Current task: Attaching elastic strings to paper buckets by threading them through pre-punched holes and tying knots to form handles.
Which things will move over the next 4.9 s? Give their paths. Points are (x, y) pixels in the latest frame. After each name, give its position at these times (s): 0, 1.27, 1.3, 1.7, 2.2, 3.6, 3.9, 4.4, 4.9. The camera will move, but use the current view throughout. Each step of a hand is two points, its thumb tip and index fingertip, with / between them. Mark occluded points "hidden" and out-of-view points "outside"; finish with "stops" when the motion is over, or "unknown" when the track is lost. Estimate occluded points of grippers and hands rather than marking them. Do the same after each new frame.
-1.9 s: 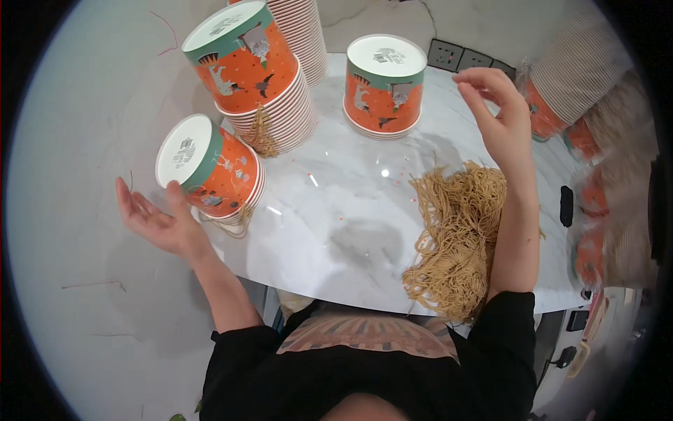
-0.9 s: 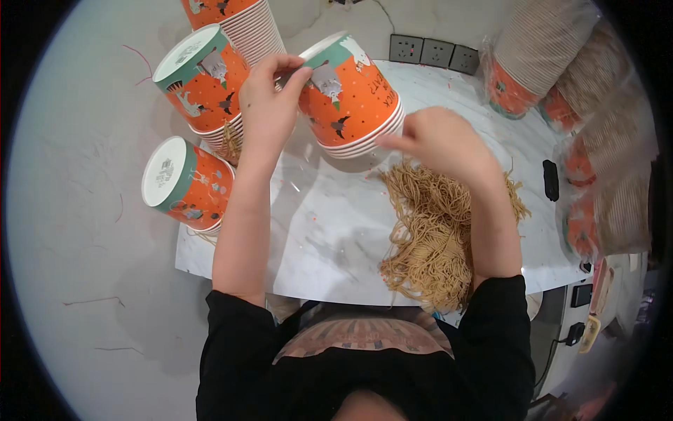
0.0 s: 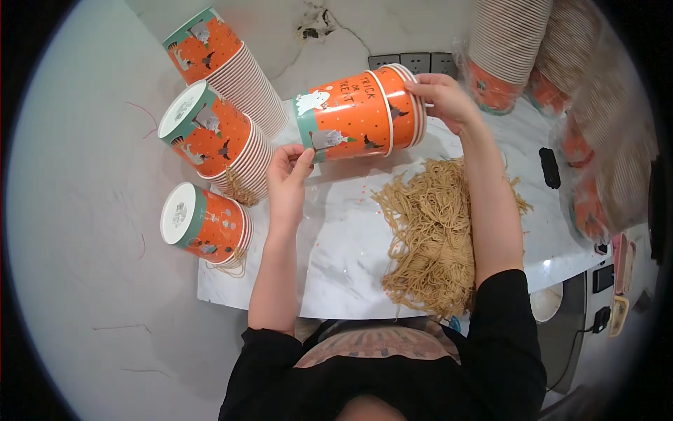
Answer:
orange Halloween paper bucket: (342, 118) (298, 117) stops
orange Halloween paper bucket: (397, 107) (349, 113) (349, 114) (392, 128) (369, 109) stops
orange Halloween paper bucket: hidden (352, 87) (352, 89) (415, 70) (424, 56) (326, 175) (301, 208) (301, 213) (300, 219)
orange Halloween paper bucket: hidden (359, 61) (358, 63) (424, 22) (469, 3) (455, 38) (444, 103) (443, 108) (437, 126)
left hand: (309, 150)/(306, 149) (358, 154)/(295, 97) (368, 163)/(298, 90) (400, 172)/(342, 100) (390, 138)/(352, 108) (336, 239)/(267, 196) (310, 257)/(258, 231) (318, 269)/(274, 239) (399, 321)/(390, 305)
right hand: (404, 82)/(400, 87) (378, 100)/(379, 95) (375, 103)/(374, 98) (445, 46)/(441, 45) (489, 32)/(478, 23) (501, 32)/(494, 23) (446, 76)/(449, 72) (446, 107)/(447, 94) (414, 90)/(420, 85)

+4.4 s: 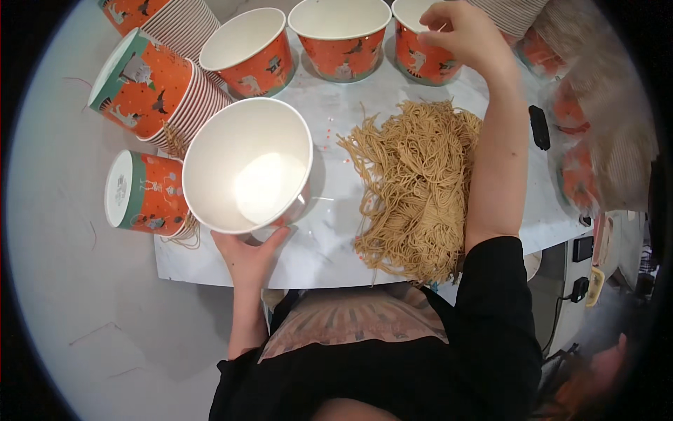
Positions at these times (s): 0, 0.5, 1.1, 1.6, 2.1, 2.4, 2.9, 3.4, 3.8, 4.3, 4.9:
orange Halloween paper bucket: (252, 168) (246, 180) stops
orange Halloween paper bucket: (427, 44) (424, 58) (432, 32) stops
tan elastic string: hidden (367, 261) (324, 254) (285, 253) (272, 256) (279, 174) (225, 261) (274, 241) (283, 240) (260, 226) (285, 173)
left hand: (279, 231)/(227, 201) (375, 286)/(364, 269) (296, 271)/(292, 269) (296, 258)/(284, 230) (378, 235)/(383, 215) (304, 252)/(321, 239) (114, 306)/(107, 293) (268, 241)/(245, 229) (272, 247)/(254, 217) (243, 211)/(228, 200) (235, 191)/(224, 180)
right hand: (431, 43)/(432, 31) (396, 16)/(404, 13) (319, 231)/(318, 209) (296, 241)/(313, 232) (274, 252)/(293, 249) (309, 100)/(310, 104) (378, 95)/(380, 90) (269, 281)/(249, 225) (300, 240)/(303, 222) (281, 232)/(266, 202) (269, 199)/(274, 190)

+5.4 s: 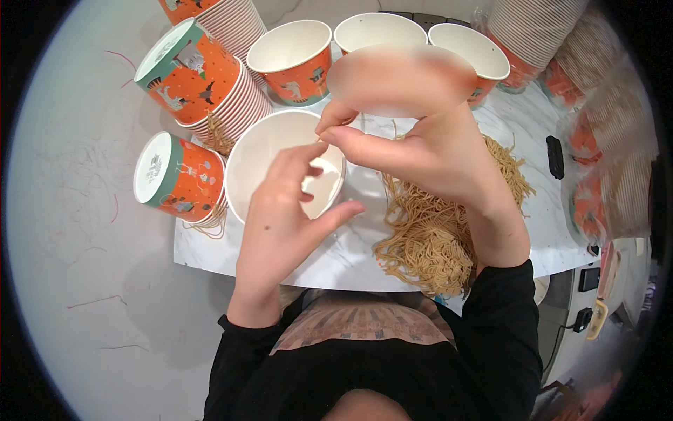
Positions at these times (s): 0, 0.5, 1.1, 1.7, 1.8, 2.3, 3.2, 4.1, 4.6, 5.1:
orange Halloween paper bucket: (282, 163) (307, 173) (285, 163) (274, 149) (278, 152) (292, 144) (342, 186) (338, 189) (324, 193) (279, 219)
tan elastic string: (321, 140) (372, 221) (342, 208) (351, 231) (351, 231) (353, 234) (357, 210) (361, 218) (352, 195) (331, 166)
left hand: (354, 203)/(329, 152) (274, 213)/(272, 176) (282, 221)/(262, 191) (264, 208)/(248, 152) (266, 208)/(251, 154) (287, 206)/(277, 167) (298, 183)/(317, 163) (303, 183)/(318, 165) (276, 197)/(281, 194) (260, 184)/(263, 173)
right hand: (345, 128)/(340, 125) (338, 168)/(333, 161) (328, 176)/(327, 166) (329, 211)/(330, 199) (326, 210)/(322, 195) (330, 204)/(320, 188) (333, 172)/(325, 157) (335, 187)/(328, 169) (333, 168)/(332, 156) (307, 192)/(315, 188)

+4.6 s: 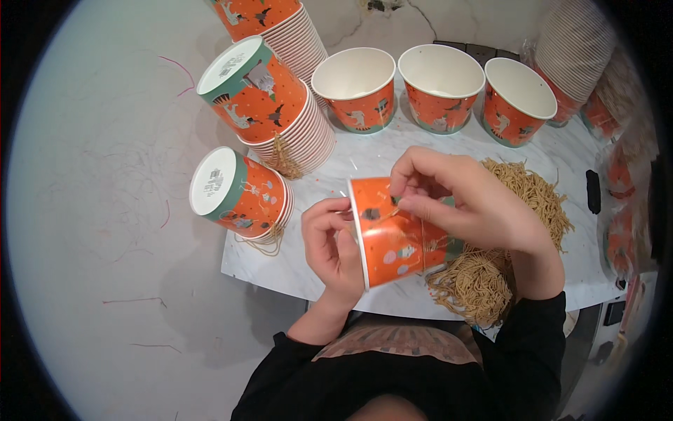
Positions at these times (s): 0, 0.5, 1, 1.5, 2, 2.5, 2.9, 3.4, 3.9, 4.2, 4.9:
orange Halloween paper bucket: (403, 232) (379, 253) (396, 252) (417, 252) (431, 255) (438, 258) (433, 249) (425, 239) (425, 241) (425, 243) (421, 260)
tan elastic string: (421, 232) (410, 206) (382, 204) (400, 205) (394, 180) (397, 178) (397, 175) (390, 170) (387, 177) (388, 177) (383, 206)
left hand: (346, 226)/(350, 223) (343, 218)/(346, 208) (350, 168)/(354, 152) (391, 189)/(389, 175) (381, 182)/(382, 181) (382, 187)/(393, 189) (388, 187)/(393, 178) (385, 172)/(372, 150) (388, 179)/(380, 150) (381, 180)/(374, 157) (381, 213)/(377, 206)
right hand: (408, 207)/(407, 194) (386, 229)/(391, 224) (390, 207)/(394, 211) (396, 176)/(395, 177) (436, 175)/(420, 165) (413, 177)/(406, 167) (407, 164)/(401, 156) (400, 166)/(395, 154) (401, 172)/(398, 163) (401, 172)/(397, 165) (396, 204)/(386, 180)

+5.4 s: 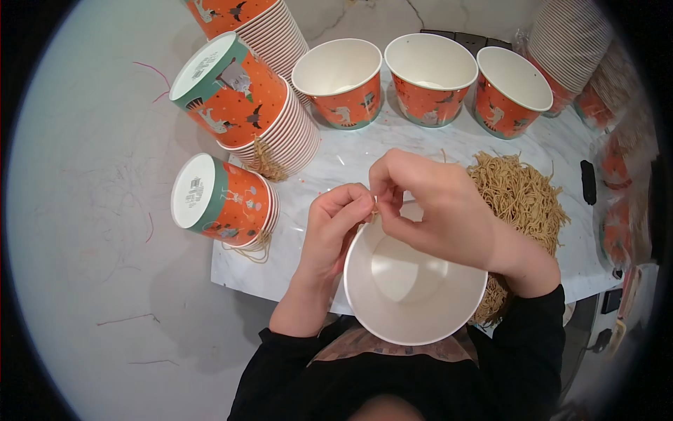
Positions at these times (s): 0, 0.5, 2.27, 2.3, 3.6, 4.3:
left hand: (366, 197)/(372, 203) (367, 196)/(367, 191) (359, 198)/(369, 199) stops
right hand: (385, 207)/(386, 190) (388, 199)/(383, 182) (388, 214)/(392, 205) (389, 213)/(393, 205) (390, 208)/(394, 198) (387, 207)/(398, 198)

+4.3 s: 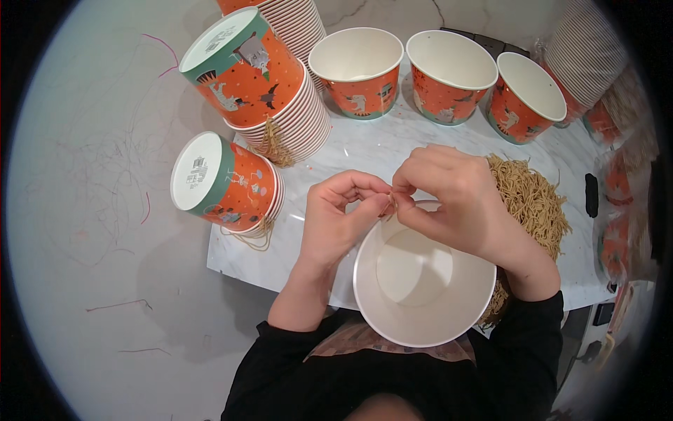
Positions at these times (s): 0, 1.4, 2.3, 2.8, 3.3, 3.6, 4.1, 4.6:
tan elastic string: (391, 204) (388, 197) (381, 199) (376, 201) (379, 204) (376, 201) (372, 195) (379, 192)
left hand: (384, 198)/(386, 188) (377, 186)/(378, 182) (359, 176)/(364, 181) (362, 184)/(367, 182) (359, 188)/(366, 182) (349, 182)/(357, 167) (343, 177)/(353, 165) (385, 199)/(380, 184)
right hand: (405, 200)/(417, 192) (402, 205)/(408, 195) (412, 208)/(412, 204) (391, 218)/(400, 204) (394, 216)/(397, 210) (395, 212)/(400, 207) (398, 204)/(403, 200) (399, 196)/(402, 193)

